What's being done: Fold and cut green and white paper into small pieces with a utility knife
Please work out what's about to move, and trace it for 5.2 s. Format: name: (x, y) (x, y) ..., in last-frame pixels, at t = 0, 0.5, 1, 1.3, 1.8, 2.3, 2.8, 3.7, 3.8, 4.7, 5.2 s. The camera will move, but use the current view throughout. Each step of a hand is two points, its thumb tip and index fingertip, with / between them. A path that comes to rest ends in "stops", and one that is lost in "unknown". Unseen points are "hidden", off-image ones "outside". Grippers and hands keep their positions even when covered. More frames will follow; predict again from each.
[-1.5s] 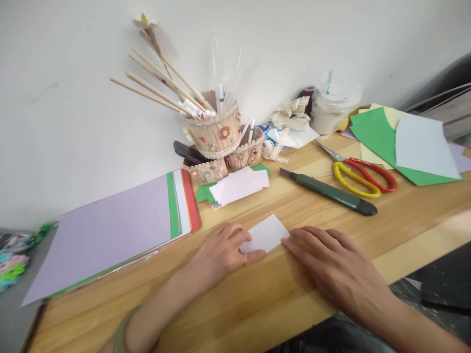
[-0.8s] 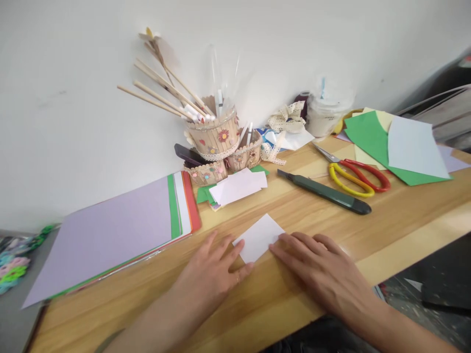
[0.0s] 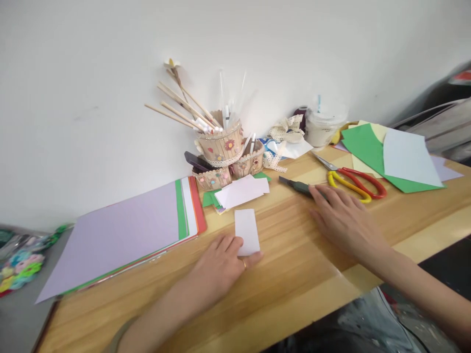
small folded white paper: (247, 230) (245, 228) (246, 228) (245, 230) (248, 242) (248, 242) (249, 242) (249, 242) (249, 242) (247, 240) (251, 248)
dark green utility knife: (313, 192) (307, 220) (300, 265) (301, 264) (297, 270) (302, 267) (297, 257) (289, 246) (287, 244) (265, 223) (296, 203)
left hand: (232, 260)/(260, 254) (235, 242)/(247, 230) (234, 243)/(244, 227) (236, 241)/(244, 225) (241, 244)/(242, 223) (244, 248)/(244, 224) (243, 248)/(243, 225) (244, 249)/(245, 224) (243, 248)/(245, 224) (240, 247)/(238, 209) (245, 253)/(244, 219)
right hand: (314, 208)/(311, 190) (339, 240)/(305, 217) (357, 288)/(296, 264) (358, 288)/(297, 264) (344, 291)/(292, 268) (354, 291)/(297, 267) (342, 280)/(291, 258) (336, 266)/(286, 248) (330, 264)/(285, 247) (294, 237)/(264, 224) (315, 220)/(292, 208)

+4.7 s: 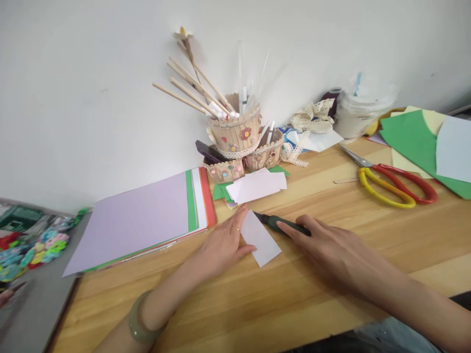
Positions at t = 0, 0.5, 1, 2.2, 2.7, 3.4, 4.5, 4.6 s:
small folded white paper: (260, 238) (263, 248) (266, 255) hidden hidden hidden hidden hidden
dark green utility knife: (283, 226) (324, 206) (422, 200) stops
left hand: (252, 245)/(251, 205) (256, 252)/(257, 216) (255, 249)/(258, 240) (259, 217)/(268, 200) (250, 197)/(258, 181) (244, 199)/(246, 178) (242, 196)/(244, 170) (238, 193)/(245, 168)
right hand: (313, 241)/(279, 223) (342, 225)/(314, 208) (277, 249)/(262, 230) (316, 210)/(309, 186) (296, 195)/(285, 178) (262, 187)/(256, 173) (253, 182)/(248, 169) (252, 181)/(247, 168)

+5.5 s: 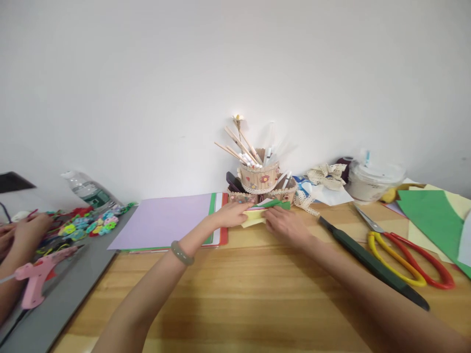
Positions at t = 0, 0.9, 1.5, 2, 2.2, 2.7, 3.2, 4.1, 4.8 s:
left hand: (244, 215)/(256, 205) (240, 227)/(249, 207) (247, 223)/(249, 204) (244, 226)/(254, 203) (246, 227)/(259, 209) (248, 221)/(249, 202) (252, 231)/(256, 206) (251, 227)/(258, 210) (250, 231)/(253, 223)
right hand: (263, 226)/(260, 215) (272, 217)/(271, 204) (273, 214)/(273, 203) (271, 219)/(272, 202) (269, 220)/(269, 205) (273, 216)/(274, 202) (268, 225)/(267, 203) (269, 222)/(269, 208) (272, 229)/(270, 217)

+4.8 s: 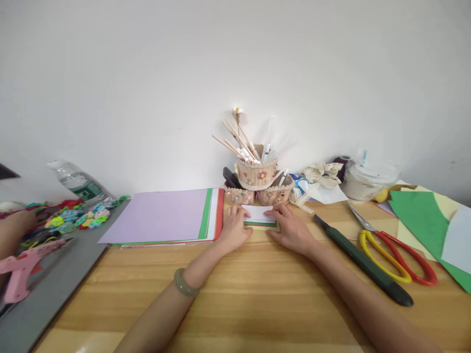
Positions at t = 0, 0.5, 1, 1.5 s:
left hand: (245, 227)/(249, 219) (221, 204)/(222, 205) (193, 245)/(197, 215) (191, 238)/(196, 216)
right hand: (266, 226)/(265, 214) (266, 224)/(265, 213) (210, 241)/(207, 228) (207, 246)/(204, 234)

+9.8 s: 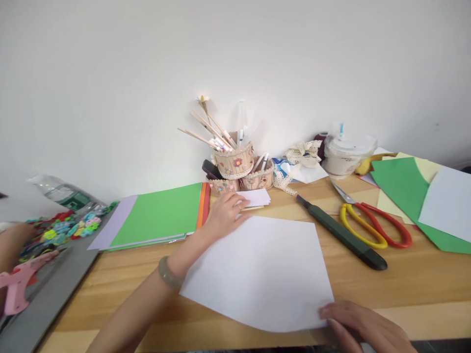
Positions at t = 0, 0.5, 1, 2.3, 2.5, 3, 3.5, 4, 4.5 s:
large white paper sheet: hidden (252, 270) (244, 258) (244, 256) (245, 255) (243, 256) (242, 259) (244, 261) (241, 266)
left hand: (252, 220)/(250, 210) (276, 276)/(249, 289) (238, 236)/(239, 238) (241, 229)/(243, 231) (242, 228)/(244, 231) (241, 228)/(246, 231) (240, 239)/(245, 229) (237, 253)/(243, 229) (235, 256)/(243, 229)

